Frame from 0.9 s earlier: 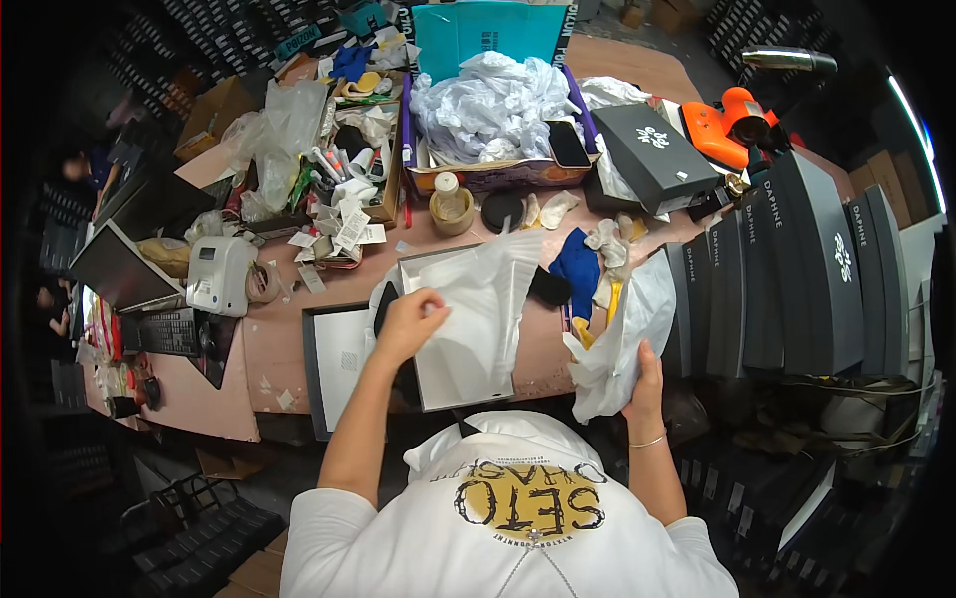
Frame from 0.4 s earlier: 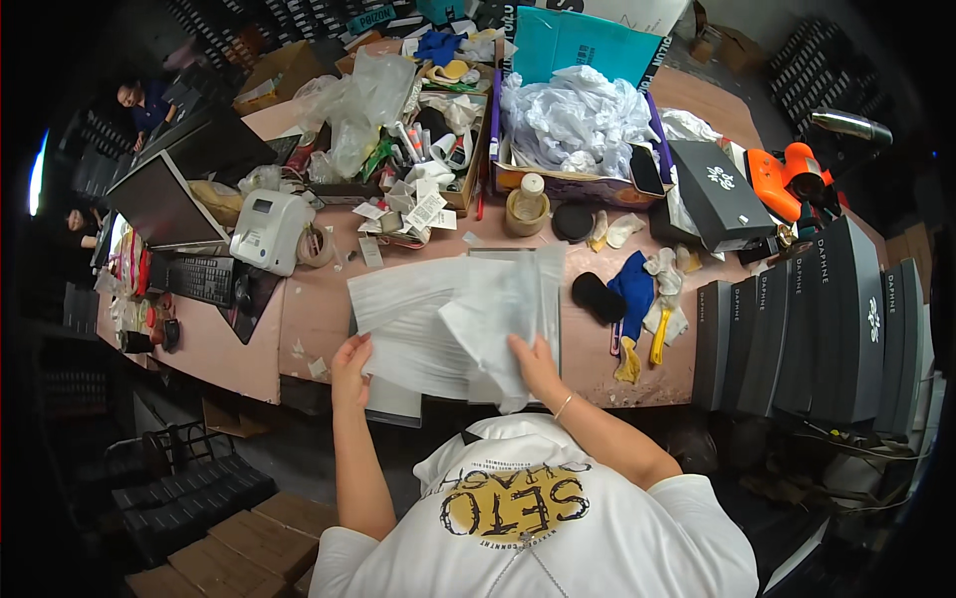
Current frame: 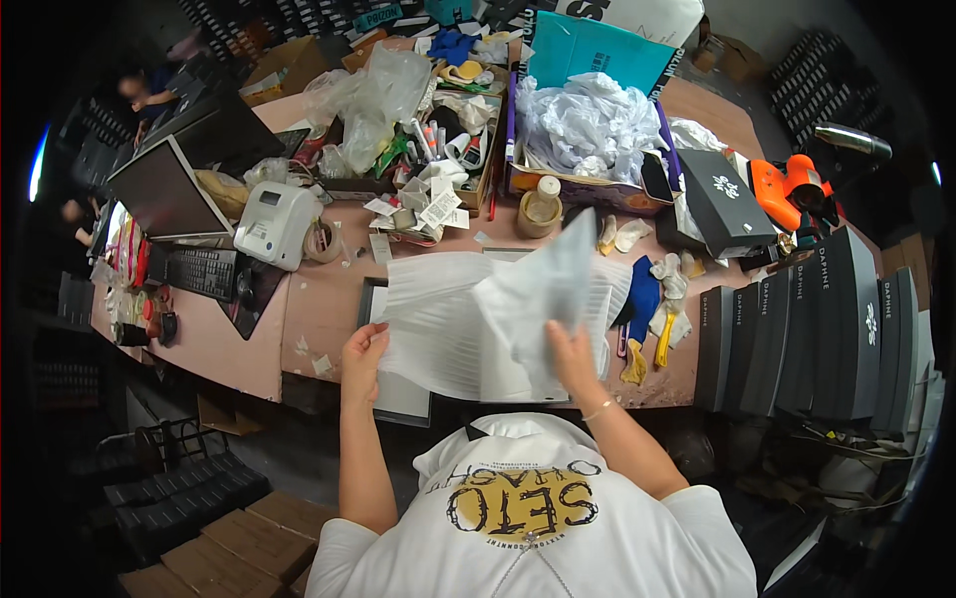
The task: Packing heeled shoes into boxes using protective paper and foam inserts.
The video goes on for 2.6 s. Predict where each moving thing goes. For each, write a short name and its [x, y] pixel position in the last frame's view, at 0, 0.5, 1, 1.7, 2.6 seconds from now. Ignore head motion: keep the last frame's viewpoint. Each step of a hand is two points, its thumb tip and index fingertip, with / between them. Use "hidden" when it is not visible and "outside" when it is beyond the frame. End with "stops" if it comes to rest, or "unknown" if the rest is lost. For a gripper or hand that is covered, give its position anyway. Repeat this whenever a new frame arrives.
white ribbed foam sheet: [445, 323] [566, 336] [556, 324] stops
black high-heeled shoe: [470, 304] [470, 304] [459, 325] [588, 323] [561, 343]
white protective shoe bag: hidden [443, 304] [443, 304] [466, 305] [473, 311]
left hand: [388, 336]/[387, 326] [531, 356]/[537, 324] [467, 357]/[457, 347] [457, 333]/[462, 325] [486, 399]/[487, 369]
right hand: [550, 328]/[554, 310] [568, 352]/[573, 330] [498, 387]/[508, 332] [596, 366]/[588, 337] [587, 364]/[568, 346]

